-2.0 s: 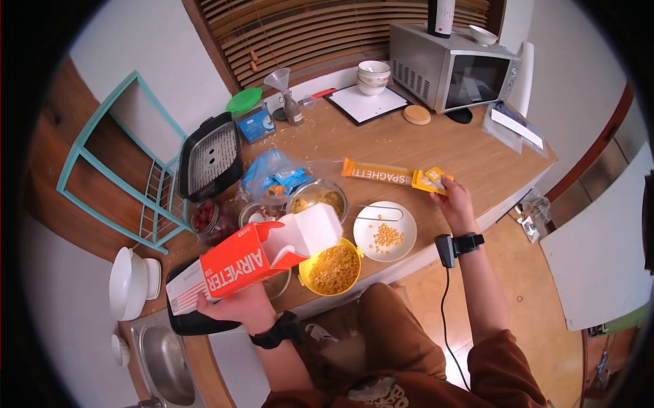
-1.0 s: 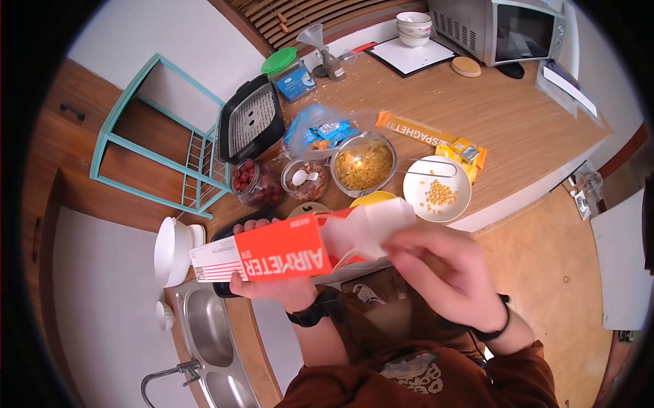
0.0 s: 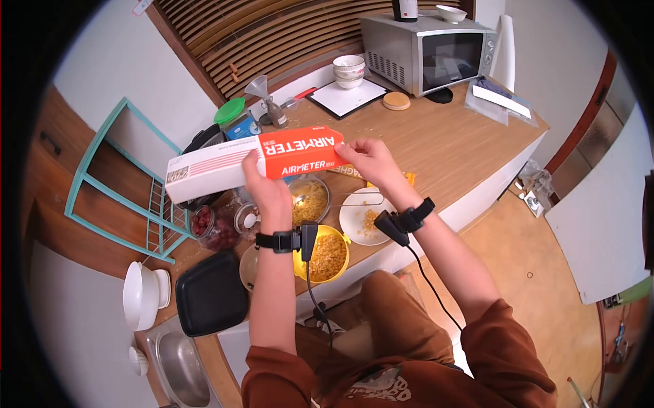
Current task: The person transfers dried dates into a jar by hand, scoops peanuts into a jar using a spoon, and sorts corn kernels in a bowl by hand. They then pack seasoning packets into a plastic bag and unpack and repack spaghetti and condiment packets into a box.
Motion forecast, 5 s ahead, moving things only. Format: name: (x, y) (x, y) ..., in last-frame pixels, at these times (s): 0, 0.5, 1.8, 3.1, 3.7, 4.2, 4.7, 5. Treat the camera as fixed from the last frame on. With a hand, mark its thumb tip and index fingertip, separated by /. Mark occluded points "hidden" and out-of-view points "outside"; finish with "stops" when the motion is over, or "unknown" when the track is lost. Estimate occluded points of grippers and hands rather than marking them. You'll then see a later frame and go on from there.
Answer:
red and white Airmeter box: (260, 160) (297, 135) (244, 109) (176, 270) (195, 265) (224, 253) (222, 263) (225, 262)
orange sauce pouch: hidden hidden (379, 141) (379, 163) (372, 164) (378, 161) (382, 154) (383, 150)
left hand: (250, 152)/(252, 143) (299, 124)/(291, 116) (216, 95)/(224, 89) (134, 263)/(154, 224) (150, 262)/(177, 231) (181, 253)/(205, 219) (180, 262)/(208, 236) (182, 265)/(208, 236)
right hand: (338, 148)/(341, 158) (353, 139)/(347, 146) (412, 137)/(403, 137) (393, 176)/(395, 175) (384, 186)/(391, 170) (383, 176)/(386, 172) (390, 159)/(401, 150) (392, 159)/(405, 155)

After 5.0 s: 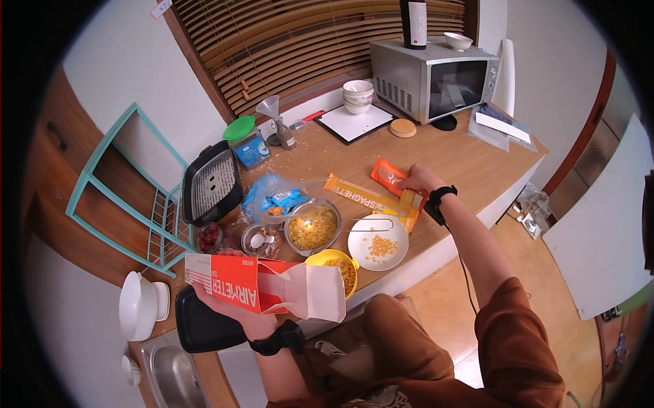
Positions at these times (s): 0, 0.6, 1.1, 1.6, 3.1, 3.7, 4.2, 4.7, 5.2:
red and white Airmeter box: (237, 282) (234, 279) (209, 312) (211, 359) (236, 394) (230, 394) (245, 393) (242, 390) (252, 392)
orange sauce pouch: (390, 176) (415, 136) (325, 331) (313, 378) (353, 406) outside (347, 407) (317, 390) (306, 391)
left hand: (192, 281)/(221, 254) (195, 292)/(208, 262) (172, 316)/(180, 294) (177, 364)/(180, 343) (208, 399)/(217, 370) (204, 401)/(211, 374) (220, 400)/(228, 376) (217, 401)/(224, 379) (230, 404)/(237, 382)
right hand: (399, 186)/(411, 182) (407, 134)/(406, 132) (326, 333)/(322, 311) (318, 382)/(315, 366) (316, 401)/(334, 398) (311, 406)/(300, 395) (321, 404)/(304, 389) (346, 388)/(334, 364) (321, 392)/(316, 366)

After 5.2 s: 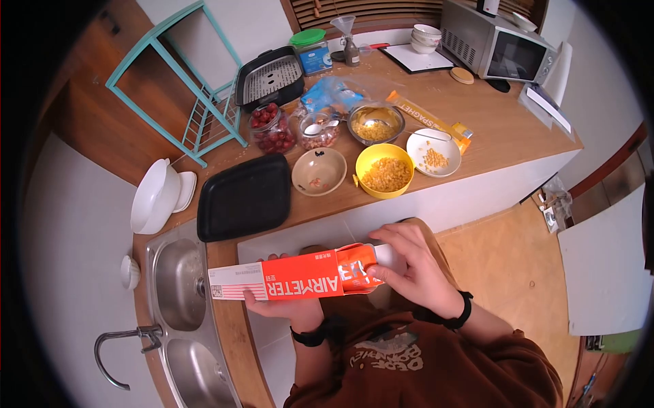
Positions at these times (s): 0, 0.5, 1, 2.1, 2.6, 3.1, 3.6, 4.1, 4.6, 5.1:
red and white Airmeter box: (278, 277) (292, 276) (274, 279) (275, 281) (270, 284) (276, 279) (276, 279) (272, 277) (268, 284) (265, 280)
spaghetti packet: (424, 118) (424, 118) (424, 118) (424, 118) (422, 112) (423, 112) (429, 106) (446, 148) (357, 277) (352, 269)
left hand: (246, 292)/(263, 262) (262, 287)/(279, 259) (242, 289)/(261, 262) (251, 281)/(273, 260) (244, 285)/(266, 264) (249, 281)/(272, 260) (248, 282)/(269, 259) (239, 283)/(259, 257) (231, 290)/(249, 262) (229, 285)/(248, 257)
right hand: (373, 272)/(375, 237) (366, 273)/(381, 253) (465, 136)/(466, 137) (454, 131)/(461, 131) (441, 134)/(452, 123) (439, 135)/(450, 126) (446, 126)/(450, 120) (537, 185)/(526, 160) (489, 257)/(469, 244) (473, 252)/(453, 241)

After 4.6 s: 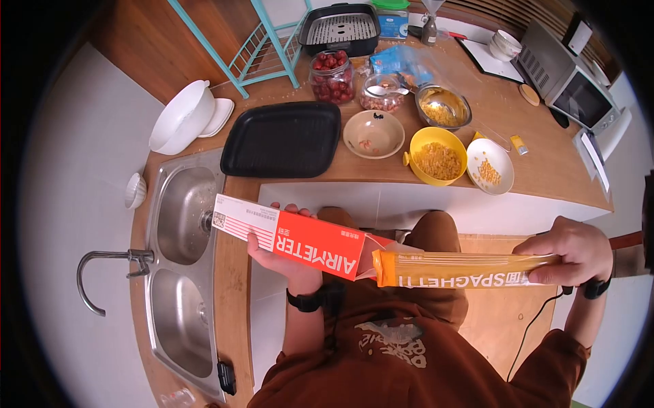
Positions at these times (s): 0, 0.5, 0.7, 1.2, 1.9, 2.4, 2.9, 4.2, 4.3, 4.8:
red and white Airmeter box: (291, 238) (290, 232) (278, 224) (270, 226) (305, 224) (302, 224) (294, 222) (293, 227) (294, 227) (301, 233)
spaghetti packet: (465, 270) (461, 255) (448, 256) (428, 265) (399, 272) (396, 271) (394, 266) (387, 259) (387, 259) hidden
left hand: (247, 234)/(276, 208) (247, 228)/(277, 202) (234, 226)/(259, 198) (225, 226)/(252, 197) (264, 215)/(294, 197) (263, 218)/(292, 196) (254, 218)/(281, 196) (255, 226)/(285, 203) (257, 226)/(288, 204) (264, 228)/(295, 206)
right hand: (532, 280)/(518, 261) (519, 270)/(503, 253) (500, 274)/(486, 256) (466, 279)/(453, 263) (416, 282)/(407, 264) (404, 273)/(400, 260) (421, 270)/(418, 266) (394, 269)/(385, 273) (391, 267)/(382, 271) (377, 263)/(368, 268)

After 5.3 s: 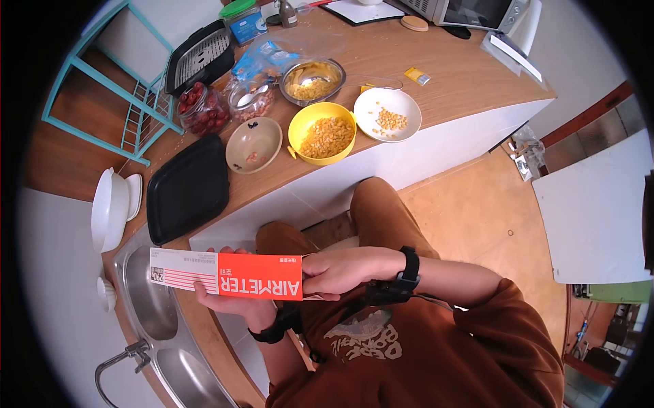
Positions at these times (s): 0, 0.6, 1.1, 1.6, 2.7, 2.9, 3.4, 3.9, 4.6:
red and white Airmeter box: (227, 274) (227, 257) (231, 247) (227, 253) (229, 276) (229, 276) (236, 276) (218, 280) (221, 266)
small yellow and white sachet: (417, 75) (417, 75) (414, 72) (311, 216) (314, 242) hidden hidden hidden hidden
left hand: (195, 282)/(212, 250) (193, 266)/(213, 238) (198, 260)/(215, 231) (197, 271)/(208, 242) (204, 296)/(207, 256) (206, 296)/(208, 257) (209, 293)/(216, 256) (193, 297)/(197, 263) (194, 282)/(201, 245)
right hand: (294, 292)/(293, 298) (417, 68)/(420, 72) (416, 76)/(425, 68) (330, 219)/(332, 223) (305, 264)/(317, 274) (304, 261)/(294, 260) (324, 272)/(313, 273) (393, 67)/(399, 71) (377, 73)/(387, 65)

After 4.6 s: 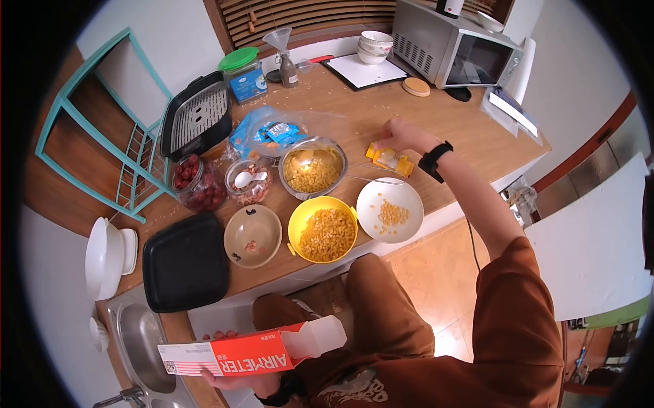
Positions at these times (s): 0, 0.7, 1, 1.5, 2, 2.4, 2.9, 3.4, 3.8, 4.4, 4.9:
red and white Airmeter box: (227, 356) (229, 359) (230, 367) (241, 373) (237, 375) (237, 373) (236, 372) (239, 370) (236, 368) (236, 370) (242, 362)
yellow and silver seasoning sachet: (401, 163) (399, 137) (411, 187) (312, 366) (328, 365) (319, 374) (318, 373) hidden hidden hidden hidden
left hand: (201, 368)/(205, 336) (203, 371)/(207, 342) (206, 379)/(210, 351) (214, 388)/(219, 360) (215, 390)/(218, 359) (216, 389)/(217, 358) (214, 386)/(213, 354) (215, 385)/(218, 353) (203, 372)/(221, 344) (195, 363)/(224, 343) (203, 360)/(230, 337)
right hand: (378, 154)/(389, 143) (401, 138)/(405, 136) (412, 183)/(404, 194) (318, 361)/(308, 345) (330, 359)/(325, 356) (315, 366)/(305, 356) (321, 375)/(306, 369) (319, 374)/(302, 373) outside (417, 146)/(424, 146) (406, 151)/(412, 146)

